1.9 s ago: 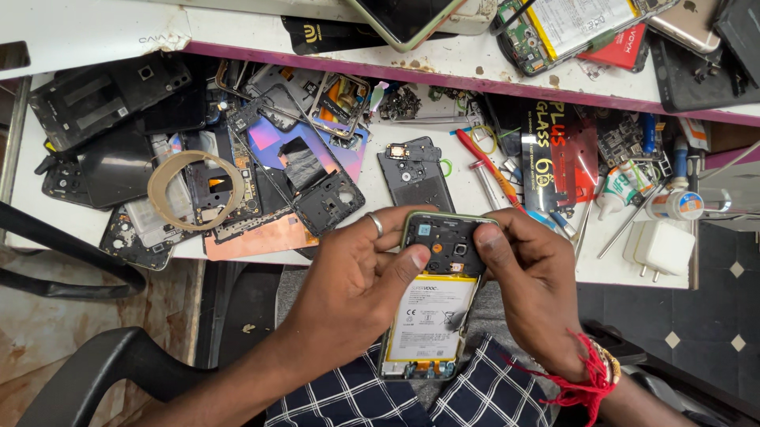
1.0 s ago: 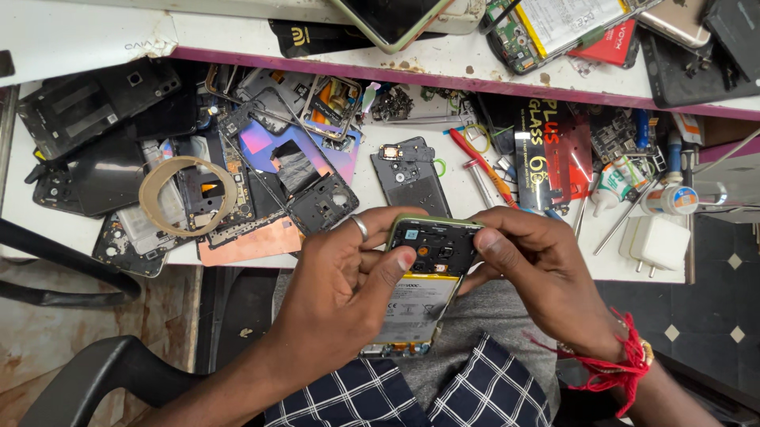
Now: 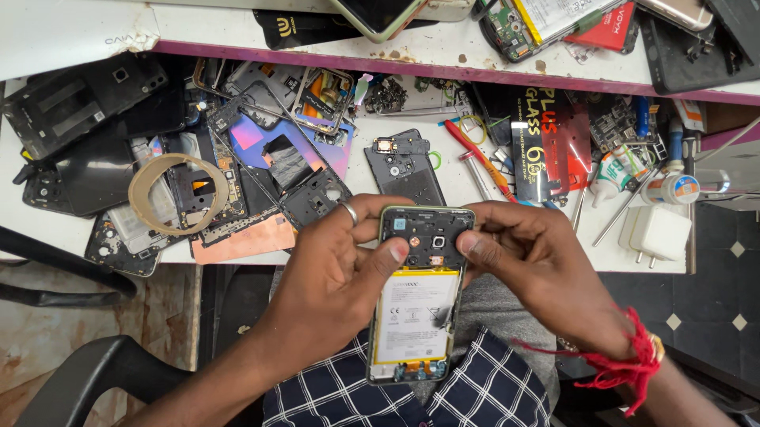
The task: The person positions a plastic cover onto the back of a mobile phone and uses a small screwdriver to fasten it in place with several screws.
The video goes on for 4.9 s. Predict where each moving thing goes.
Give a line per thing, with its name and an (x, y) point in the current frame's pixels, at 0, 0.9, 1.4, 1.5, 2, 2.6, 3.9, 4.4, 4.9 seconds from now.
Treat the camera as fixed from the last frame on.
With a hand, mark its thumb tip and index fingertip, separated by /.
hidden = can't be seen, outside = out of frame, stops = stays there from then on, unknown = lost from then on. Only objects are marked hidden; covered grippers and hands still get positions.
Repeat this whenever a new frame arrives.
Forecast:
opened phone with yellow-edged battery: (417, 294) (408, 291) (414, 288) (412, 288) (412, 293) (396, 296) (369, 284) stops
black plastic motherboard cover: (426, 237) (421, 237) (428, 244) (428, 244) (422, 235) (408, 236) (378, 214) (376, 216) (374, 218)
small silver screwdriver with red cap: (477, 179) (477, 179) (477, 179) (477, 179) (477, 179) (477, 179) (479, 192) (465, 198) (471, 190)
left hand: (405, 248)/(416, 217) (400, 242)/(409, 215) (406, 248)/(418, 221) (406, 253)/(419, 223) (402, 236)/(414, 216) (391, 222)/(400, 221) (360, 200)/(373, 212) (362, 200)/(374, 212) (364, 202)/(374, 224)
right hand: (461, 243)/(444, 234) (453, 257)/(442, 239) (459, 230)/(453, 243) (463, 231)/(454, 246) (462, 218)/(438, 230) (440, 227)/(420, 244) (470, 202)/(491, 157) (458, 204)/(479, 163) (466, 200)/(488, 157)

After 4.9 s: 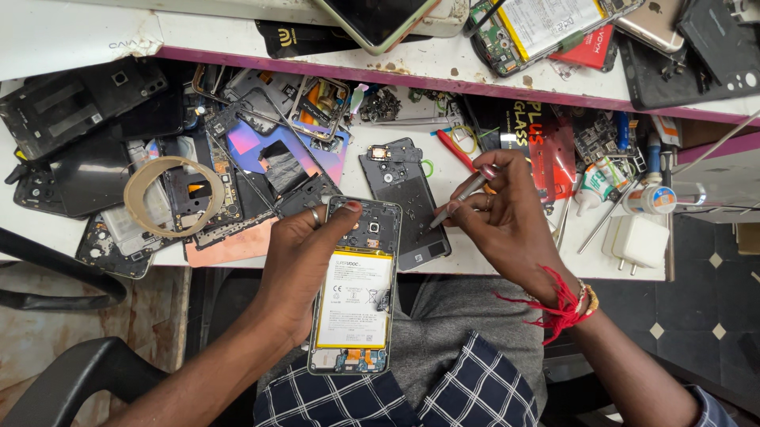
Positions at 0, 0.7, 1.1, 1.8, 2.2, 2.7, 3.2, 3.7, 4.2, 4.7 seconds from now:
opened phone with yellow-edged battery: (356, 286) (363, 296) stops
black plastic motherboard cover: (365, 225) (375, 239) stops
left hand: (355, 209)/(364, 231) (365, 223)/(374, 245) stops
right hand: (454, 208)/(476, 167) (476, 188)/(493, 155) (476, 187)/(493, 156) (474, 188)/(490, 155) (473, 188)/(488, 156) (473, 190)/(492, 159) (472, 188)/(489, 160) (472, 188)/(489, 162) (478, 188)/(499, 153) (473, 193)/(496, 155)

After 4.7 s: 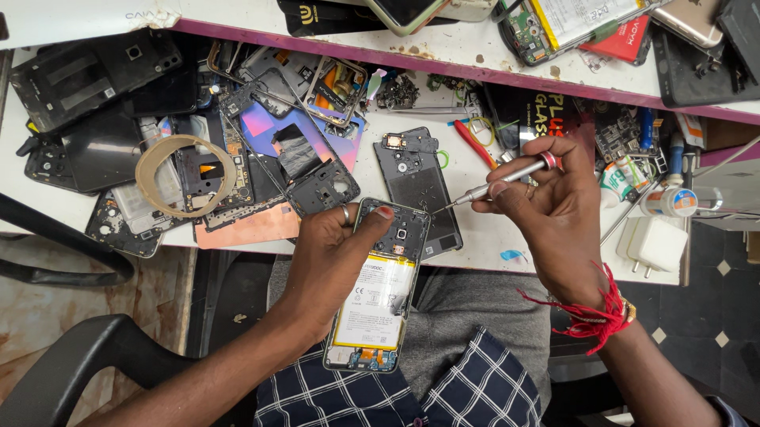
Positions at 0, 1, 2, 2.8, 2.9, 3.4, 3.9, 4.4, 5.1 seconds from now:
opened phone with yellow-edged battery: (378, 287) (376, 287) (379, 278) (378, 278) (375, 275) (368, 275) (366, 276) (368, 277) (381, 299)
black plastic motherboard cover: (394, 229) (393, 231) (394, 227) (393, 224) (390, 223) (385, 223) (381, 224) (377, 223) (406, 252)
small silver screwdriver with red cap: (495, 184) (476, 228) (487, 221) (483, 222) (481, 221) (491, 211) (486, 211) (493, 206) (490, 215)
left hand: (386, 213)/(397, 236) (387, 214)/(395, 242) (388, 210)/(391, 243) (388, 206)/(386, 241) (383, 207)/(390, 237) (380, 208)/(381, 238) (378, 208)/(378, 237) (372, 209)/(375, 237) (408, 241)/(403, 265)
right hand: (499, 187)/(526, 149) (465, 236)/(491, 227) (465, 225)/(485, 203) (470, 229)/(494, 222) (468, 225)/(495, 220) (473, 215)/(493, 200) (467, 215)/(486, 197) (476, 207)/(497, 192) (480, 215)/(506, 193)

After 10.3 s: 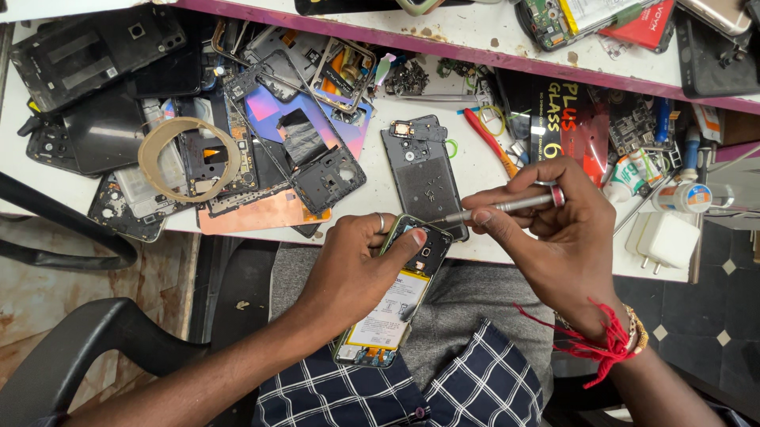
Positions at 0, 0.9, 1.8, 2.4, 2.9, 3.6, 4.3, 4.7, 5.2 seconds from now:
small silver screwdriver with red cap: (501, 208) (490, 251) (460, 275) (477, 276) (487, 241) (496, 236) (534, 217) (509, 189) (504, 189)
left hand: (420, 236)/(418, 254) (419, 237)/(421, 252) (419, 237)/(420, 255) (420, 237)/(422, 251) (422, 235)/(420, 249) (425, 234)/(426, 250) (424, 230)/(416, 265) (410, 223)/(412, 251) (411, 221)/(416, 245)
right hand: (487, 210)/(513, 187) (455, 258)/(489, 237) (467, 303)/(463, 293) (447, 279)/(469, 265) (463, 245)/(498, 222) (469, 234)/(499, 197) (501, 207)/(529, 206) (495, 189)/(515, 175) (492, 191)/(512, 175)

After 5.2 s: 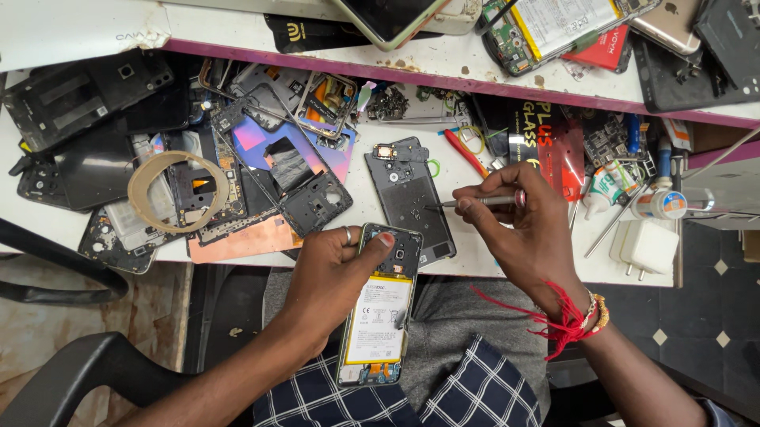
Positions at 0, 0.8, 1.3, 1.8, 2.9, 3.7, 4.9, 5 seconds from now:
small silver screwdriver with red cap: (477, 202) (481, 217) (475, 221) (475, 221) (474, 219) (479, 215) stops
left hand: (389, 238)/(396, 261) (382, 234)/(389, 256) (381, 232)/(391, 253) (380, 232)/(389, 253) (380, 230)/(386, 255) (382, 232)/(379, 266) (385, 235)/(378, 263) (385, 234)/(380, 260)
right hand: (466, 205)/(484, 188) (468, 216)/(488, 202) (460, 222)/(480, 205) (461, 221)/(479, 204) (462, 219)/(482, 201) (466, 209)/(487, 195) (470, 204)/(489, 193) (471, 203)/(490, 192)

